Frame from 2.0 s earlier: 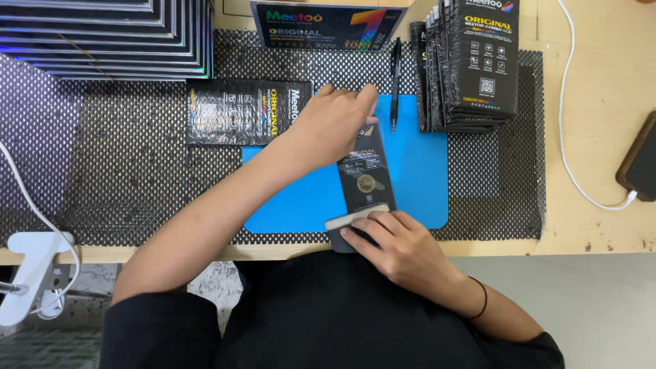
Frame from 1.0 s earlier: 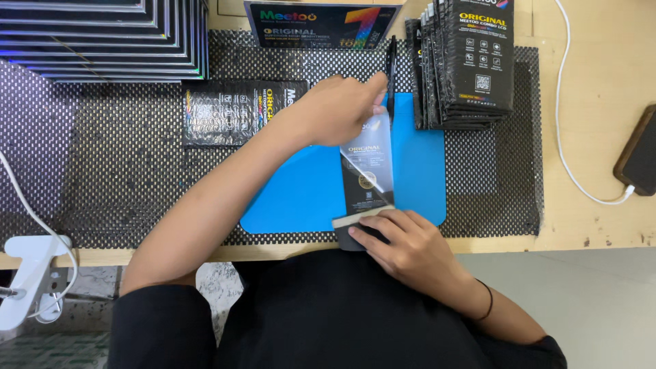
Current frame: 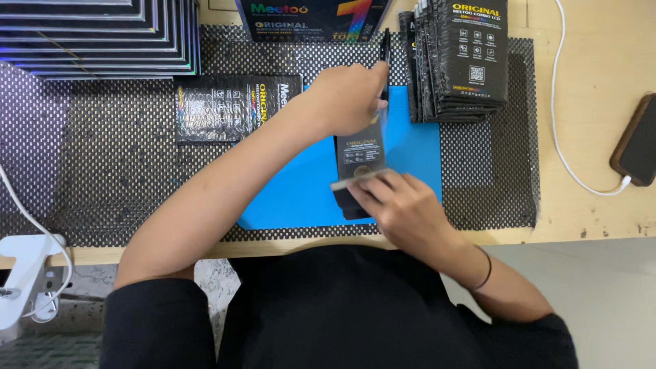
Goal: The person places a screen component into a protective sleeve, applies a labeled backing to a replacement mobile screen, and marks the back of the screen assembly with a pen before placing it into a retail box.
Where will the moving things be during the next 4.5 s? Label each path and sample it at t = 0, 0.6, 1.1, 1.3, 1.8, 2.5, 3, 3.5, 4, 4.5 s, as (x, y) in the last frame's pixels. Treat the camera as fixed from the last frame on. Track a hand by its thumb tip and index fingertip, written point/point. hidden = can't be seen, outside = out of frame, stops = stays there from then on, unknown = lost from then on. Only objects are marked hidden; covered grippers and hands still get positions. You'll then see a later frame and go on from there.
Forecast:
phone screen assembly with flex cable: (361, 162) (361, 162) (361, 162) (361, 162) (361, 162) (361, 165) (343, 164) (325, 130) (322, 99) (362, 69)
clear printed screen film: (361, 156) (361, 165) (361, 165) (361, 165) (361, 165) (361, 165) (343, 164) hidden hidden hidden
black squeegee with felt edge: (357, 191) (334, 126) (372, 162) (389, 193) (446, 183) (456, 182) stops
left hand: (382, 102)/(371, 93) (330, 121)/(323, 117) (342, 133)/(333, 129) (349, 136)/(339, 138) (348, 138)/(334, 141) (351, 144)/(324, 143) (346, 119)/(316, 155) (314, 93)/(314, 129) (324, 99)/(328, 86) (366, 160)/(373, 135)
right hand: (369, 194)/(353, 183) (350, 118)/(347, 119) (370, 153)/(358, 146) (381, 182)/(368, 185) (419, 177)/(415, 179) (377, 159)/(397, 164) (370, 151)/(347, 152) (378, 111)/(360, 109) (354, 144)/(345, 146) (384, 122)/(368, 120)

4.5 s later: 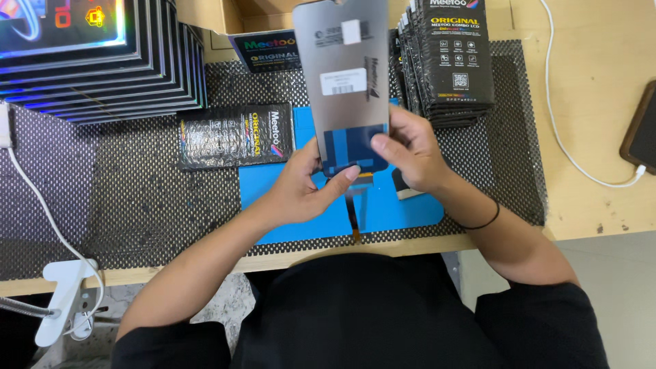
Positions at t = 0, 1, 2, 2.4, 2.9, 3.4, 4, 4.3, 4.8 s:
phone screen assembly with flex cable: (345, 85) (364, 71) (368, 73) (373, 73) (396, 62) (450, 35) (429, 36) (412, 45) (404, 50)
left hand: (355, 168)/(358, 145) (349, 162)/(366, 168) (354, 162)/(358, 150) (360, 162)/(356, 146) (352, 161)/(368, 179) (364, 177)/(372, 137) (369, 221)/(377, 212) (370, 244)/(378, 226) (365, 256)/(375, 233)
right hand: (368, 132)/(354, 131) (374, 110)/(363, 128) (366, 123)/(358, 143) (365, 127)/(360, 141) (395, 111)/(385, 126) (447, 65)/(439, 94) (431, 72)/(420, 92) (418, 79)/(407, 97) (409, 87)/(399, 97)

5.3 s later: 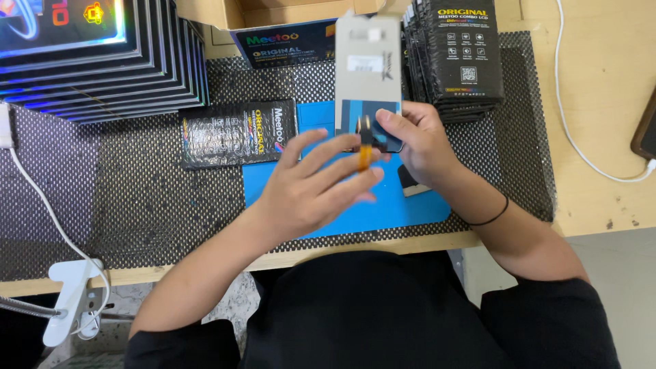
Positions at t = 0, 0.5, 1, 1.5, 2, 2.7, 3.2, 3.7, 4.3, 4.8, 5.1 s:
phone screen assembly with flex cable: (368, 84) (342, 150) (342, 143) (340, 103) (319, 108) (326, 139) (338, 160) (336, 177) (330, 192) stops
black pen: (379, 69) (379, 69) (379, 69) (379, 69) (379, 69) (379, 69) (379, 69) (379, 69) (364, 82) (384, 104) (365, 104)
left hand: (377, 198)/(384, 179) (357, 170)/(361, 167) (361, 172)/(357, 170) (286, 118)/(262, 66) (319, 118)/(309, 99) (302, 108)/(298, 84) (313, 140)/(317, 113) (308, 149)/(294, 141) (305, 169)/(294, 157) (305, 218)/(308, 157) (305, 218)/(307, 157)
right hand: (380, 113)/(376, 134) (363, 144)/(352, 188) (367, 150)/(354, 177) (355, 161)/(346, 158) (348, 151)/(336, 130) (367, 152)/(341, 137) (375, 169)/(364, 157) (373, 115)/(376, 96) (387, 120)/(389, 94) (412, 135)/(419, 97) (407, 140)/(400, 116)

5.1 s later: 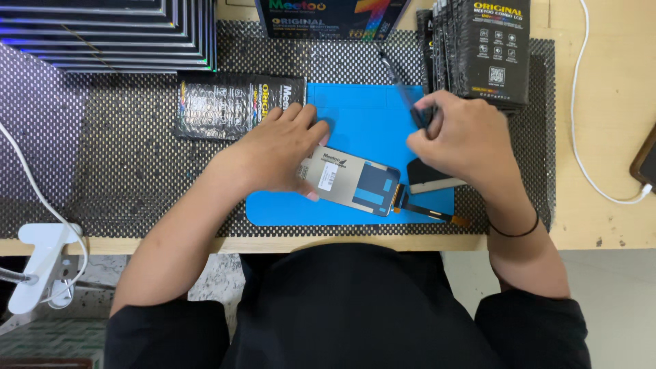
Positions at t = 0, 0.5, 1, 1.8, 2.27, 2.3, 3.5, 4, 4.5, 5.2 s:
phone screen assembly with flex cable: (343, 179) (343, 179) (343, 179) (343, 179) (343, 179) (343, 179) (343, 179) (343, 179) (352, 178) (350, 74)
black pen: (404, 92) (404, 156) (383, 166) (374, 149) (374, 148) (375, 148) (378, 147) (376, 109) (406, 128) (406, 128)
left hand: (311, 205)/(319, 142) (316, 194)/(318, 142) (315, 194)/(319, 141) (314, 194)/(322, 137) (314, 194)/(322, 137) (314, 194)/(323, 137) (316, 194)/(321, 138) (308, 207)/(311, 147) (316, 179)/(324, 141) (303, 60)/(283, 24)
right hand: (426, 137)/(420, 111) (356, 172)/(364, 165) (336, 169)/(346, 165) (333, 155)/(354, 164) (332, 154)/(354, 164) (332, 154)/(355, 164) (333, 154)/(355, 162) (363, 125)/(379, 108) (363, 152)/(364, 171) (443, 103)/(415, 92)

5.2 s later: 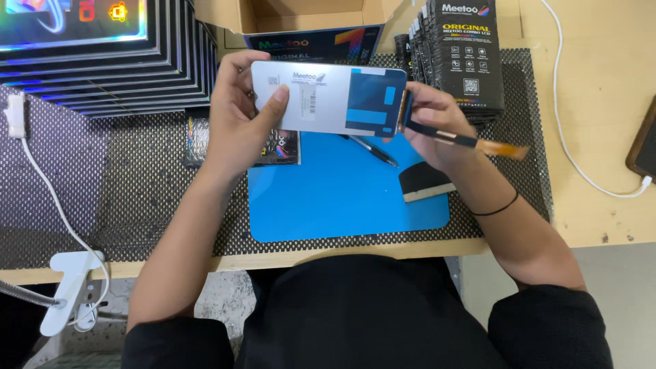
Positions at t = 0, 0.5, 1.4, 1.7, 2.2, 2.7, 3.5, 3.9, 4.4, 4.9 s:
phone screen assembly with flex cable: (328, 99) (350, 95) (359, 130) (360, 124) (355, 108) (373, 133) (355, 174) (352, 165) (298, 115) (354, 102)
left hand: (285, 91)/(267, 63) (325, 130)/(309, 85) (298, 125)/(312, 130) (304, 123)/(311, 130) (316, 121)/(298, 114) (336, 142)/(305, 93) (362, 184)/(365, 181) (356, 184)/(359, 181) (243, 87)/(252, 93) (294, 106)/(285, 104)
right hand: (414, 117)/(390, 109) (404, 92)/(406, 74) (414, 115)/(419, 121) (412, 111)/(420, 115) (413, 121)/(411, 100) (392, 120)/(402, 112) (360, 174)/(364, 183) (343, 181)/(358, 176) (344, 158)/(342, 145) (390, 104)/(392, 101)

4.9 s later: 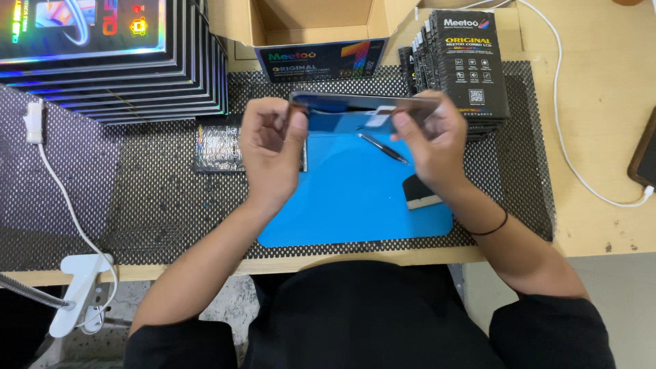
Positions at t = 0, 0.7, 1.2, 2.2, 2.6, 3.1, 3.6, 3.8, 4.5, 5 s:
phone screen assembly with flex cable: (361, 111) (390, 146) (387, 143) (376, 187) (375, 192) (403, 124) (418, 102) (421, 102) (439, 94) (431, 100)
clear printed screen film: hidden (390, 146) (387, 143) (376, 190) (375, 194) hidden hidden hidden hidden hidden
black Meetoo bubble sleeve: (230, 145) (230, 145) (230, 145) (230, 145) (230, 145) (230, 145) (266, 143) (270, 131) (321, 147) (326, 148)
left hand: (303, 114)/(294, 112) (308, 137)/(311, 151) (313, 136)/(313, 144) (362, 174)/(372, 181) (367, 181)/(375, 183) (332, 197)/(331, 113) (304, 172)/(285, 110) (307, 151)/(286, 99) (353, 175)/(327, 106) (361, 174)/(329, 100)
right hand: (396, 112)/(397, 110) (424, 151)/(443, 150) (422, 145)/(439, 144) (371, 199)/(391, 195) (369, 200)/(392, 196) (423, 116)/(457, 84) (454, 88)/(490, 67) (459, 86)/(495, 67) (483, 87)/(526, 73) (473, 92)/(512, 74)

